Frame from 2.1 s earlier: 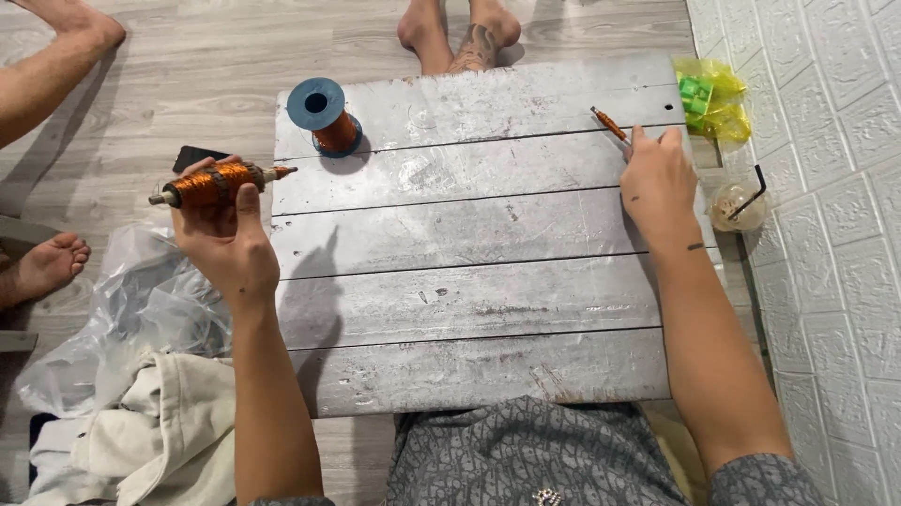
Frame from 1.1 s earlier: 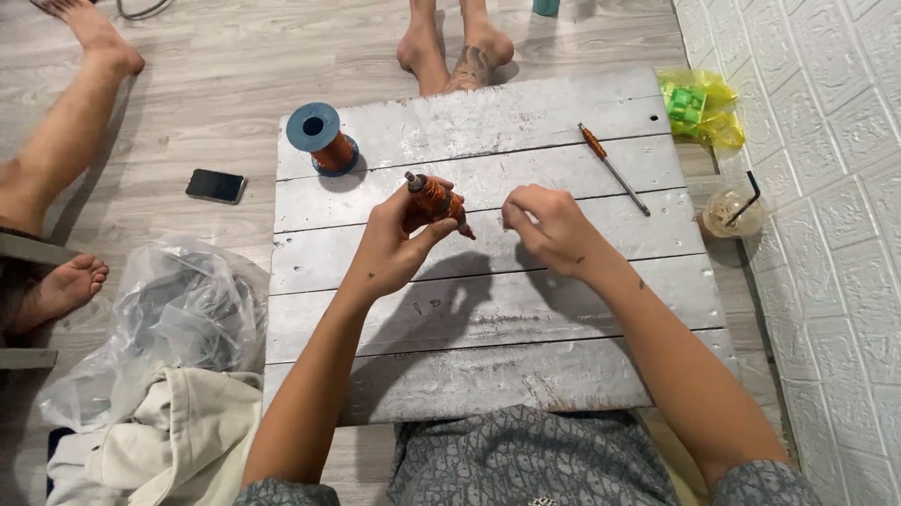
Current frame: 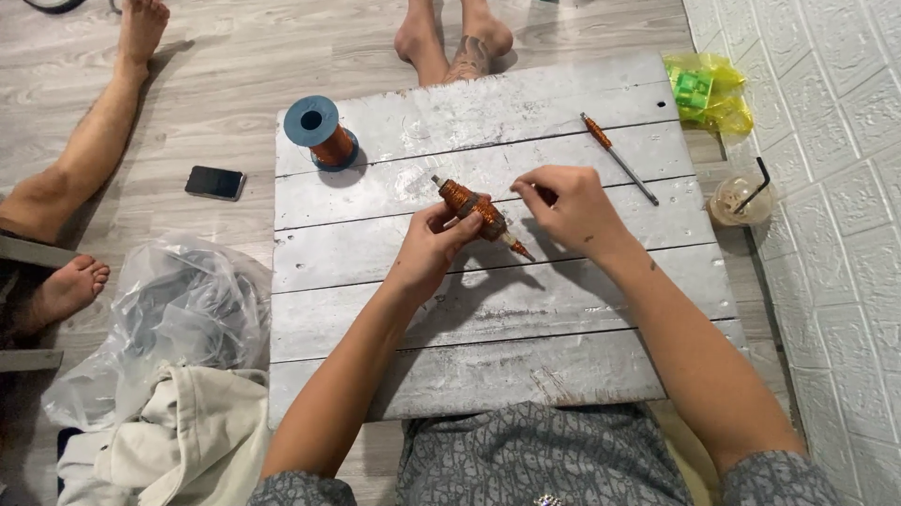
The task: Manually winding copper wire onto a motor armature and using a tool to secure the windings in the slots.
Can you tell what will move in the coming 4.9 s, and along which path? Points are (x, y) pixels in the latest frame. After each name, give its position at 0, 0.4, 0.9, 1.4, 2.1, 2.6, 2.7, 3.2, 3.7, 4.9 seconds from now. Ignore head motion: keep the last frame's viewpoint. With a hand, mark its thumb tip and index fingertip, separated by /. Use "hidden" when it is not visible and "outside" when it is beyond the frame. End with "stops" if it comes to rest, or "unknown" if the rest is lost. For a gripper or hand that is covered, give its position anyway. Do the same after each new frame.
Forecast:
copper-wound motor armature: (476, 212) (462, 194) (472, 212) (459, 198) (476, 214) (454, 194) (454, 198) (471, 212) (446, 194) (462, 195)
left hand: (485, 215)/(487, 202) (474, 197)/(467, 186) (476, 214)/(481, 209) (468, 201)/(461, 195) (488, 220)/(484, 206) (453, 199)/(454, 190) (448, 195)/(458, 186) (472, 216)/(480, 207) (457, 195)/(451, 182) (477, 203)/(467, 188)
right hand: (518, 185)/(518, 190) (482, 235)/(473, 244) (513, 196)/(509, 205) (474, 236)/(468, 238) (527, 176)/(528, 180) (480, 232)/(467, 231) (478, 233)/(471, 240) (521, 190)/(521, 193) (472, 226)/(465, 222) (480, 221)/(482, 222)

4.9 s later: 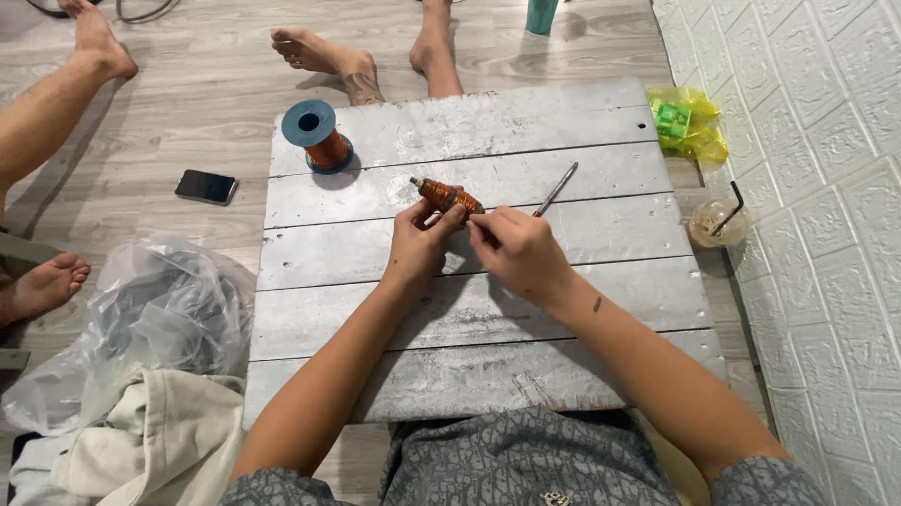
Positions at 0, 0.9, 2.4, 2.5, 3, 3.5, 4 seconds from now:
copper-wound motor armature: (453, 201) (458, 214) (436, 193) (448, 201) (458, 207) (449, 197) (445, 187)
left hand: (467, 208)/(458, 196) (456, 208)/(466, 205) (422, 197)/(437, 182) (438, 198)/(453, 183) (469, 215)/(465, 197) (462, 201)/(454, 186) (435, 192)/(443, 194)
right hand: (470, 224)/(471, 225) (480, 218)/(479, 216) (449, 226)/(446, 227) (456, 217)/(462, 222) (499, 189)/(500, 193) (471, 217)/(464, 204) (455, 239)/(444, 202)

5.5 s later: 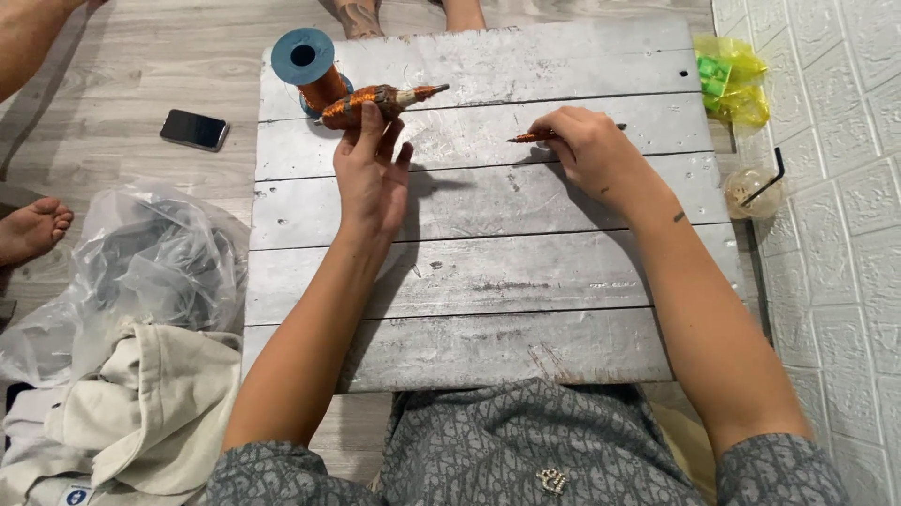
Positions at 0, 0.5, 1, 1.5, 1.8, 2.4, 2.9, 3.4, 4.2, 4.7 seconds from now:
copper-wound motor armature: (369, 107) (310, 91) (278, 90) (221, 96) (198, 105) (155, 117) (137, 118) (157, 90) (440, 141) (478, 171)
thin metal rod wrapped with copper wire: (546, 136) (559, 121) (599, 105) (611, 108) (612, 113) (642, 104) (667, 91) (620, 98) (653, 127) (653, 127)
left hand: (366, 105)/(374, 105) (299, 91)/(307, 92) (255, 90)/(275, 92) (206, 91)/(230, 97) (180, 95)/(207, 100) (128, 115)/(163, 109) (112, 121)/(142, 104) (140, 98)/(168, 77) (442, 144)/(440, 137) (489, 185)/(489, 173)
right hand: (546, 139)/(535, 131) (567, 116)/(550, 116) (571, 112)/(568, 100) (587, 112)/(586, 105) (596, 117)/(593, 108) (636, 113)/(624, 96) (667, 97)/(666, 94) (624, 114)/(621, 110) (464, 206)/(462, 213) (503, 179)/(496, 191)

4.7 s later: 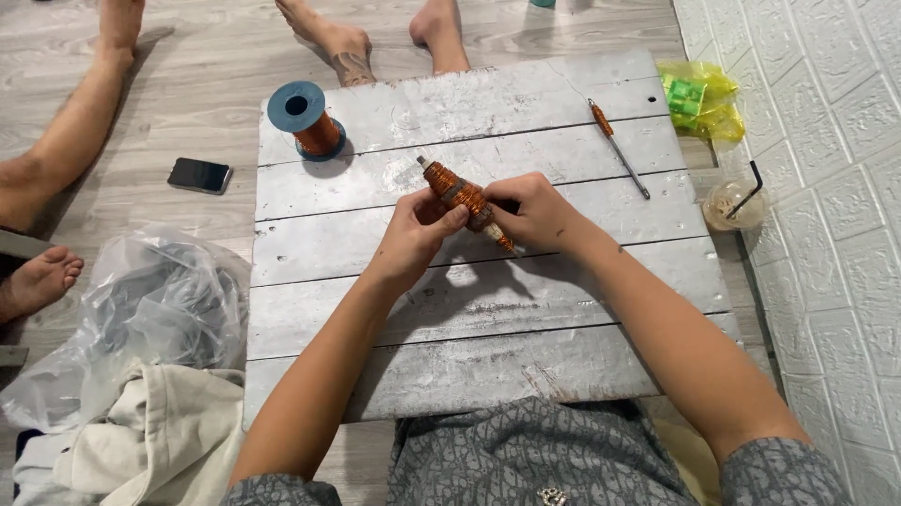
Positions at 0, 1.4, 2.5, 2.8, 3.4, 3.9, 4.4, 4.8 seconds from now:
copper-wound motor armature: (460, 197) (426, 173) (458, 185) (451, 181) (440, 170) (479, 203) (439, 174) (466, 188)
left hand: (472, 209)/(472, 198) (417, 168)/(425, 164) (467, 192)/(454, 176) (454, 185)/(447, 177) (423, 170)/(442, 168) (493, 225)/(485, 197) (446, 183)/(431, 176) (462, 192)/(462, 184)
right hand: (486, 203)/(481, 214) (455, 231)/(444, 207) (504, 172)/(503, 174) (469, 210)/(472, 205) (482, 188)/(468, 190) (528, 152)/(521, 151) (468, 214)/(456, 210) (483, 201)/(467, 203)

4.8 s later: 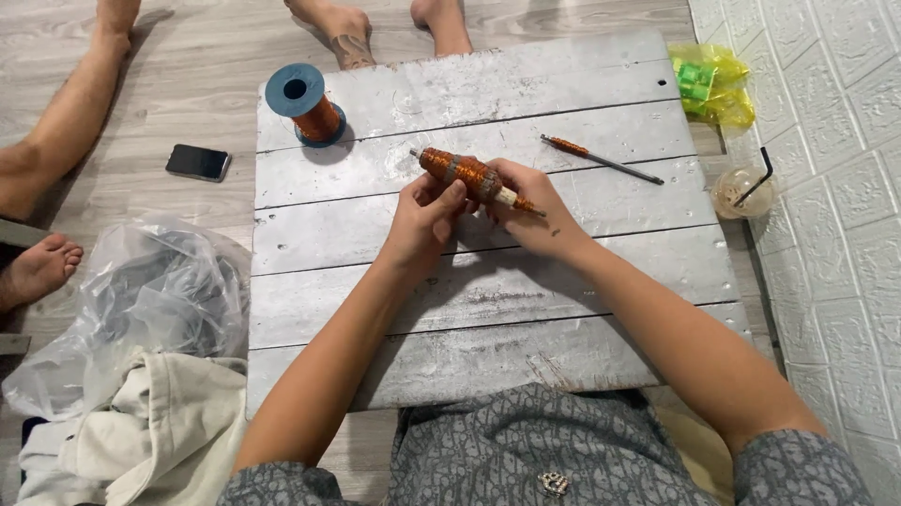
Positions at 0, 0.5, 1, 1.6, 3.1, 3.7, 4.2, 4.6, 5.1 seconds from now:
copper-wound motor armature: (469, 177) (473, 188) (450, 168) (447, 163) (387, 137) (285, 117) (151, 144) (117, 158) (109, 165)
thin metal rod wrapped with copper wire: (601, 160) (601, 160) (601, 160) (601, 160) (506, 180) (568, 141) (596, 126) (620, 113) (632, 104)
left hand: (464, 181)/(464, 173) (483, 203)/(475, 179) (469, 179)/(455, 171) (446, 164)/(436, 167) (384, 132)/(382, 142) (264, 121)/(280, 124) (128, 150)/(156, 138) (94, 163)/(122, 149) (85, 170)/(112, 159)
right hand: (486, 191)/(470, 193) (517, 149)/(516, 149) (477, 188)/(475, 187) (459, 220)/(456, 182) (517, 186)/(504, 177) (572, 141)/(557, 136) (601, 128)/(584, 120) (627, 116)/(608, 105) (653, 121)/(628, 101)

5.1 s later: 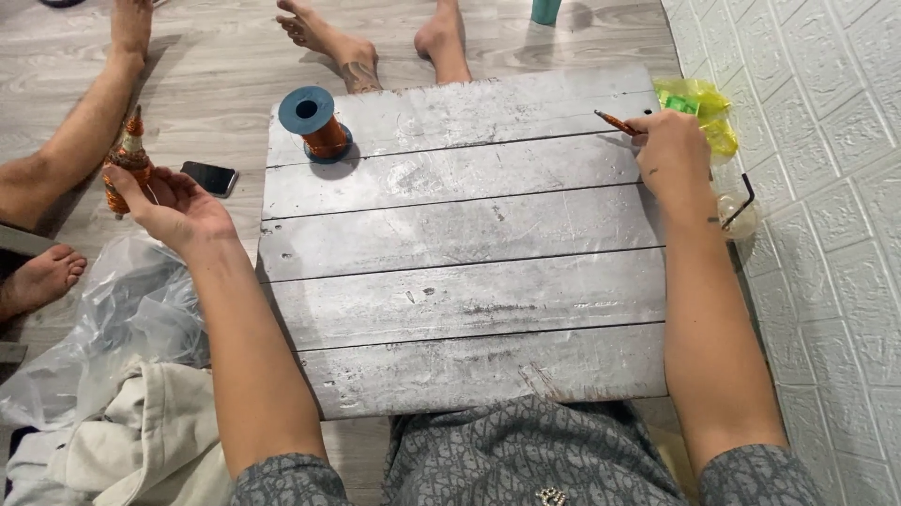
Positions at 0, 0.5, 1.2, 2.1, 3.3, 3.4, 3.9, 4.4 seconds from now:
copper-wound motor armature: (127, 169) (134, 135) (434, 175) (464, 204) (424, 165) (428, 167) (470, 205) (452, 183)
left hand: (105, 173)/(129, 163) (116, 148)/(147, 132) (447, 185)/(435, 182) (480, 221)/(473, 199) (430, 169)/(419, 167) (429, 171)/(423, 169) (474, 217)/(480, 196) (468, 191)/(455, 182)
right hand: (648, 146)/(625, 126) (631, 139)/(623, 138) (467, 221)/(446, 252) (501, 178)/(501, 180) (455, 229)/(444, 211) (457, 229)/(444, 216) (490, 195)/(488, 200) (477, 212)/(478, 216)

